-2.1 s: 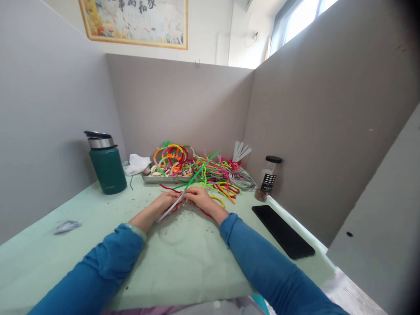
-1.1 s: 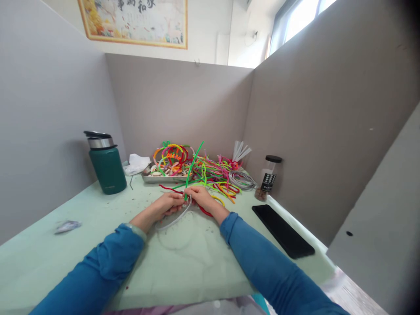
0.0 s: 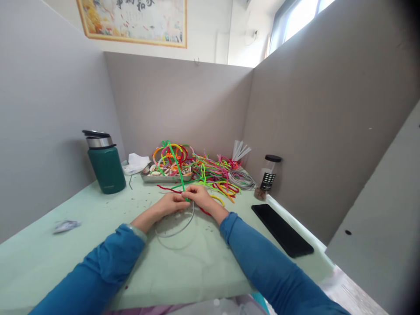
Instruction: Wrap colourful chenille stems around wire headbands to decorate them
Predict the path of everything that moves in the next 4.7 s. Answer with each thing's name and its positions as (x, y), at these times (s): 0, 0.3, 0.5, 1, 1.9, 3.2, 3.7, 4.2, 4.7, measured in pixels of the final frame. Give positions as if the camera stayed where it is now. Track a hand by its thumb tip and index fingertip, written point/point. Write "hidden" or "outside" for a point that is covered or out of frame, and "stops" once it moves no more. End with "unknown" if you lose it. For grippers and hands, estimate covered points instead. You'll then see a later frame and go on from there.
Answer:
green chenille stem: (178, 167) (181, 165) (182, 166) (170, 169) (160, 168) (167, 169) (170, 171) (174, 174) (173, 174)
left hand: (191, 203)/(183, 211) (190, 200)/(181, 209) (188, 202)/(181, 209) (184, 197)/(179, 204) (178, 200)/(178, 206) (182, 196)/(177, 203) stops

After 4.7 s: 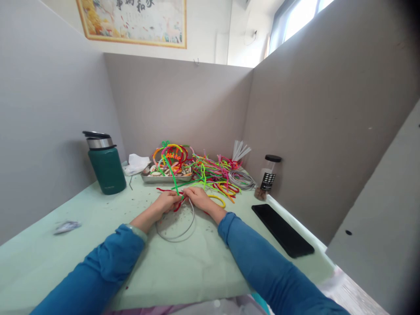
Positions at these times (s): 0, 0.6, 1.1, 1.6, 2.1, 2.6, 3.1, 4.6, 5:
grey wire headband: (188, 228) (186, 228) (187, 229) (186, 229) (187, 227) (189, 233) (188, 233) (189, 230) (186, 218)
green chenille stem: (173, 174) (179, 173) (175, 175) (175, 172) (174, 173) (189, 174) (193, 176) (199, 178) (208, 182)
left hand: (184, 196)/(177, 203) (185, 198)/(179, 203) (184, 198)/(178, 203) (183, 199)/(179, 203) (186, 194)/(180, 200) (189, 203)/(183, 209) (190, 202)/(183, 206) (189, 197)/(188, 197) (184, 190)/(180, 197)

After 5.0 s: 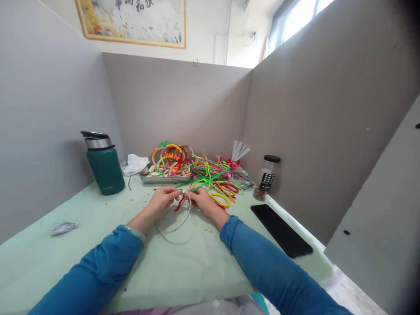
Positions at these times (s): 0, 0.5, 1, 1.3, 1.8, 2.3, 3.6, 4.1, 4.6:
left hand: (183, 191)/(180, 197) (186, 194)/(181, 199) (185, 198)/(183, 202) (186, 198)/(182, 202) (185, 194)/(179, 198) (185, 195)/(178, 198) (185, 195)/(178, 199) (184, 197)/(180, 202) (186, 198)/(180, 206)

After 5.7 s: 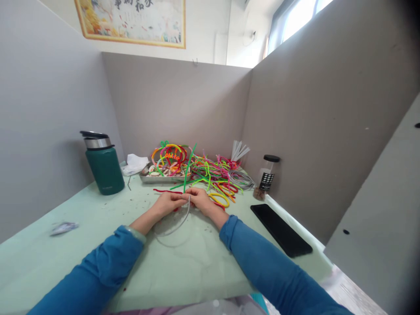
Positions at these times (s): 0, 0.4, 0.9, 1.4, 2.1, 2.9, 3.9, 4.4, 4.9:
grey wire headband: (184, 221) (183, 222) (185, 226) (187, 227) (187, 227) (188, 228) (185, 228) (185, 229) (188, 232)
green chenille stem: (188, 169) (189, 167) (163, 175) (161, 177) (161, 174) (160, 173) (180, 172) (189, 173) (192, 174)

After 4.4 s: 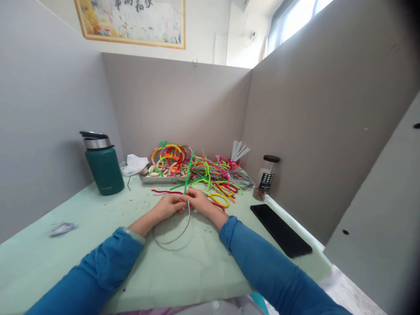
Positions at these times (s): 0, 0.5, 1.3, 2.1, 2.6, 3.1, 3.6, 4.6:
grey wire headband: (184, 229) (187, 233) (188, 232) (185, 222) (175, 212) (170, 206) (172, 207) (177, 214)
green chenille stem: (188, 173) (192, 175) (193, 176) (204, 183) (210, 191) (210, 192) (208, 190) (202, 177)
left hand: (188, 204)/(185, 211) (189, 203)/(184, 203) (188, 201)/(185, 200) (184, 192)/(180, 195) (183, 193)/(179, 199) (183, 193)/(180, 199) (183, 192)/(177, 198) (185, 196)/(180, 205)

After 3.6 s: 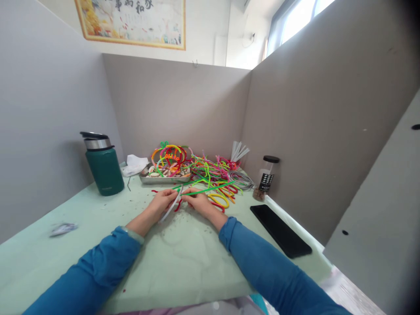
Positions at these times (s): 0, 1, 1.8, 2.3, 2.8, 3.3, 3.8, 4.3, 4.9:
grey wire headband: (172, 207) (176, 214) (167, 211) (183, 225) (183, 226) stops
green chenille stem: (207, 190) (202, 177) (194, 177) (182, 173) (182, 173) (182, 173) (173, 173) (167, 173) (170, 171)
left hand: (182, 192)/(177, 198) (184, 197)/(180, 206) (185, 203)/(180, 210) (186, 203)/(180, 209) (189, 204)/(187, 206) (186, 203)/(185, 208) (181, 201)/(177, 211) (179, 202)/(177, 209) (184, 198)/(178, 208)

